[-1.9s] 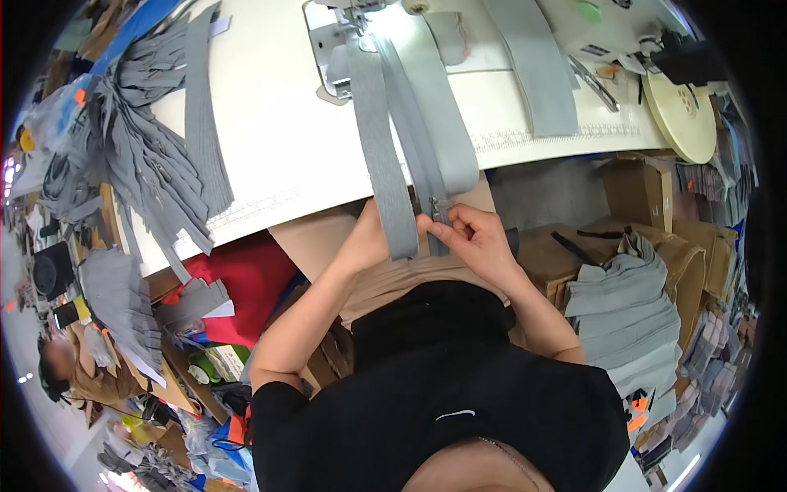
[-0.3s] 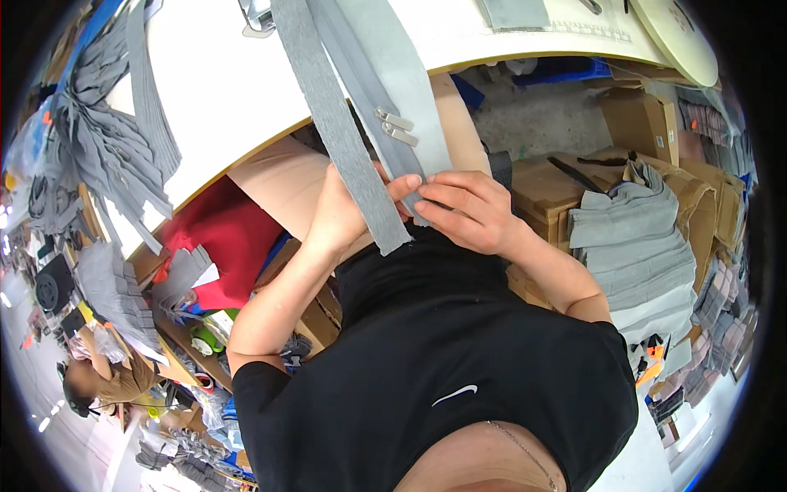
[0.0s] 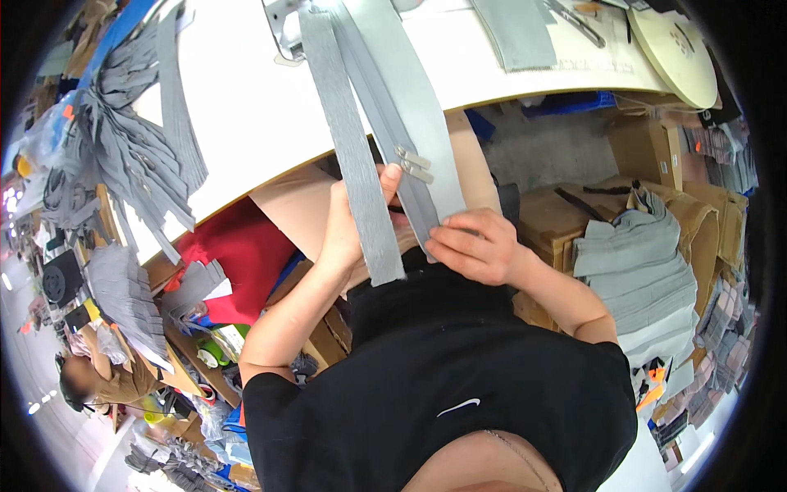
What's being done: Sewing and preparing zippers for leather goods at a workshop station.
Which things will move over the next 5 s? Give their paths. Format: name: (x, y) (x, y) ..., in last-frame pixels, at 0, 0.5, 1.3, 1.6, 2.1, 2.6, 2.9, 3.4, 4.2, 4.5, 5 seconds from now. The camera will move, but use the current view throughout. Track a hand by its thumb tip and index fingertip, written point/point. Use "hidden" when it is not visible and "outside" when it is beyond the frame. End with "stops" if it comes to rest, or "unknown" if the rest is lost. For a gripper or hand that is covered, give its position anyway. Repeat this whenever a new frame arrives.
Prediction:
narrow grey fabric strip: (352, 148) (341, 133) (349, 85) (342, 93) (344, 96) (340, 99) (340, 82) (339, 66) (331, 46) (330, 34) hidden
grey zipper with metal pulls: (387, 129) (381, 127) (384, 134) (383, 130) (376, 108) (365, 78) (359, 57) (350, 42) (340, 21) (337, 13) (333, 2)
wide light grey leather strip: (421, 117) (412, 107) (410, 107) (409, 103) (404, 88) (395, 69) (389, 48) (378, 27) (371, 11) (368, 8) (359, 4)
left hand: (404, 169)/(407, 188) (378, 161)/(381, 164) (316, 51)/(326, 37) (314, 53)/(322, 36) (317, 52)/(319, 38) (313, 53)/(316, 37) (314, 50)/(318, 35) (316, 49)/(320, 33) (319, 48)/(324, 33) (321, 46)/(323, 31) (325, 43)/(325, 33)
right hand: (444, 252)/(433, 245) (438, 253)/(426, 245) (427, 251)/(413, 241) (426, 249)/(412, 239) (412, 224)/(401, 213) (394, 182)/(383, 164) (379, 148)/(375, 127) (365, 97)/(364, 83) (356, 75)/(354, 49) stops

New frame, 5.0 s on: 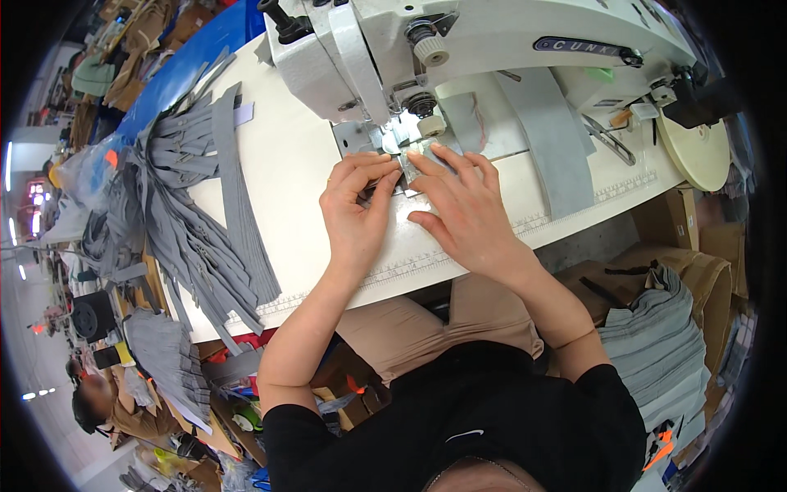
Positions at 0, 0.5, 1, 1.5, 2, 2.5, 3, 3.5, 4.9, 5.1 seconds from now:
wide light grey leather strip: (556, 145) (546, 122) (563, 137) (458, 251) (469, 219) (467, 230) (468, 226) (410, 270) (454, 262) (470, 247)
grey zipper with metal pulls: hidden hidden hidden hidden hidden (237, 229) (237, 224) (288, 164) (439, 258) (444, 248)
left hand: (393, 176)/(393, 167) (394, 174)/(394, 165) (436, 188)/(432, 176) (460, 190)/(465, 173) (363, 170)/(370, 168) (217, 168)/(212, 162) (220, 164)/(215, 153) (375, 231)/(378, 216) (440, 275)/(421, 281) (443, 270)/(421, 279)
right hand: (417, 215)/(419, 186) (562, 146)/(563, 138) (587, 145)/(595, 146) (470, 337)/(467, 322) (474, 179)/(479, 170) (475, 176)/(480, 173) (475, 176)/(480, 171) (401, 234)/(401, 227) (453, 258)/(452, 242) (448, 252)/(449, 233)

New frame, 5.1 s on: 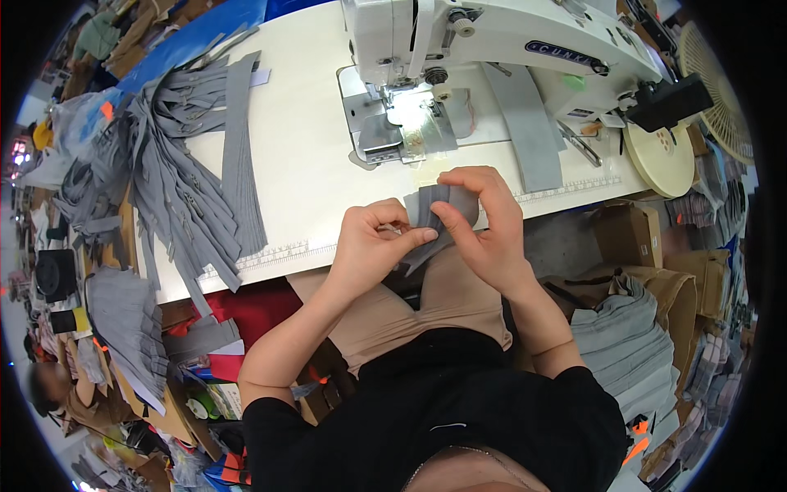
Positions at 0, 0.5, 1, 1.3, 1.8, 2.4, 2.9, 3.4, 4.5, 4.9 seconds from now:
wide light grey leather strip: (457, 209) (438, 200) (448, 176) (447, 173) (467, 218) (462, 214) (457, 207) (449, 200) (459, 194) (443, 179)
grey zipper with metal pulls: (429, 219) (418, 265) (428, 219) (428, 221) (429, 220) (429, 217) (424, 206) (420, 202) (438, 196) (425, 182)
left hand: (430, 234)/(408, 242) (417, 205)/(412, 211) (420, 215)/(425, 205) (424, 213)/(424, 198) (425, 204)/(425, 195) (422, 191)/(420, 181) (408, 173)/(389, 148) (389, 171)/(375, 149) (327, 138)/(317, 124) (258, 139)/(237, 126)
right hand: (440, 207)/(444, 187) (452, 269)/(456, 260) (439, 200)/(441, 191) (439, 197)/(444, 184) (443, 190)/(449, 183) (446, 178)/(451, 171) (427, 151)/(439, 153) (410, 128)/(420, 123) (414, 114)/(432, 106) (438, 130)/(455, 107)

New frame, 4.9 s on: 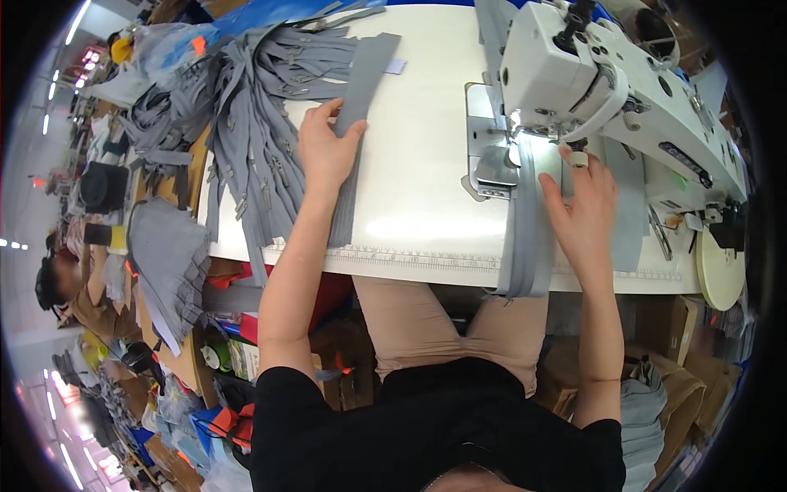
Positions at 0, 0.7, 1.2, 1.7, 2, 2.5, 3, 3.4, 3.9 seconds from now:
wide light grey leather strip: (542, 234) (532, 230) (575, 201) stops
grey zipper with metal pulls: (521, 228) (513, 248) (537, 193) stops
narrow grey fabric strip: (355, 111) (384, 120) (441, 162) (488, 238) (530, 222) (514, 252) (514, 255) (511, 251) (498, 257)
left hand: (363, 124)/(343, 104) (390, 133)/(378, 119) (433, 124)/(437, 130) (483, 177)/(484, 178) (516, 227)/(514, 225) (506, 210)/(504, 211) (511, 217)/(517, 213) (505, 197)/(507, 190) (483, 176)/(486, 163)
right hand: (547, 180)/(568, 162) (518, 210)/(531, 179) (467, 222)/(470, 203) (501, 317)/(501, 313) (529, 242)/(545, 221) (521, 237)/(538, 224) (521, 236)/(524, 235) (514, 229)/(515, 230) (502, 191)/(512, 194)

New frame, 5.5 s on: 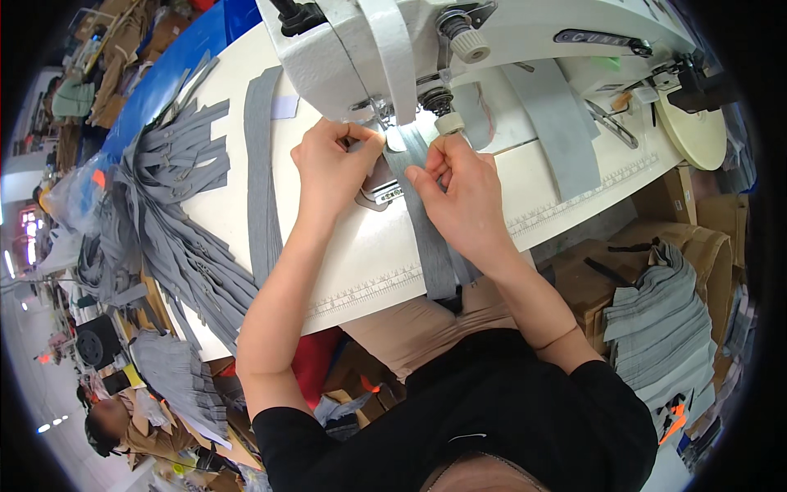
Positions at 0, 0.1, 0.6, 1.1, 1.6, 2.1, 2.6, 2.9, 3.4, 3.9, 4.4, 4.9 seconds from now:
wide light grey leather strip: (465, 252) (465, 254) (466, 256) (463, 187) (463, 187) (463, 187) (463, 187) (470, 217) (477, 240) (482, 254) (481, 244) (467, 221)
grey zipper with metal pulls: (453, 252) (455, 256) (455, 257) (456, 267) (438, 206) (441, 231) (441, 231) (443, 242) (444, 253) (453, 267) (450, 258) (443, 244)
narrow grey fabric strip: (425, 228) (425, 228) (425, 229) (426, 235) (392, 233) (396, 258) (416, 244) (414, 263) (411, 269) (415, 274) (414, 275) (409, 226)
left hand: (375, 142)/(370, 143) (376, 139)/(372, 141) (374, 131)/(362, 126) (377, 153)/(357, 153) (383, 230)/(393, 240) (374, 276)/(392, 276) (453, 293)/(446, 287) (466, 306)/(460, 306) (474, 322)/(469, 326) (447, 275)/(452, 275) (450, 279)/(449, 278) (380, 198)/(383, 188)
right hand: (414, 175)/(430, 167) (413, 173)/(430, 164) (410, 163)/(433, 154) (424, 177)/(445, 173) (457, 286)/(475, 284) (454, 306)/(475, 303) (461, 312)/(474, 309) (469, 330)/(483, 325) (486, 352)/(485, 344) (491, 361)/(484, 358) (491, 360)/(483, 360) (487, 357)/(476, 353)

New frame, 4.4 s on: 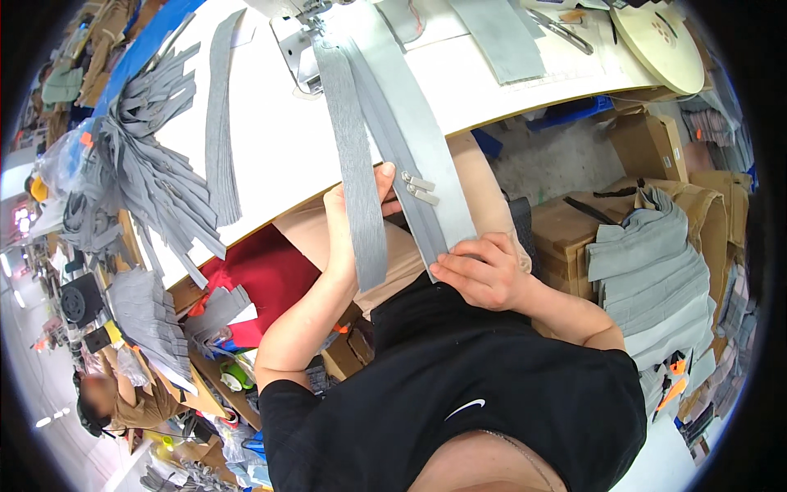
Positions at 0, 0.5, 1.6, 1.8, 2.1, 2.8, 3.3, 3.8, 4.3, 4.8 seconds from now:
wide light grey leather strip: (424, 135) (411, 118) (409, 106) (404, 97) (396, 84) (385, 62) (383, 56) (400, 93) (400, 80) (394, 84)
grey zipper with metal pulls: (395, 154) (391, 145) (386, 129) (380, 114) (374, 100) (365, 79) (362, 70) (377, 95) (370, 74) (372, 80)
narrow grey fabric strip: (354, 166) (348, 118) (360, 126) (358, 126) (357, 119) (350, 97) (353, 90) (364, 100) (365, 94) (355, 88)
left hand: (389, 165)/(393, 172) (320, 94)/(321, 83) (326, 76)/(327, 66) (327, 76)/(327, 66) (325, 78)/(328, 68) (328, 79)/(328, 67) (337, 87)/(343, 67) (343, 99)/(358, 76) (343, 96)/(353, 69) (331, 81)/(333, 72)
right hand: (450, 272)/(438, 267) (446, 271)/(432, 262) (428, 234)/(412, 221) (416, 213)/(402, 199) (398, 182)/(385, 166) (382, 133)/(370, 114) (375, 121)/(367, 102) (375, 63)/(356, 43) (369, 47)/(366, 33) (385, 65)/(366, 55)

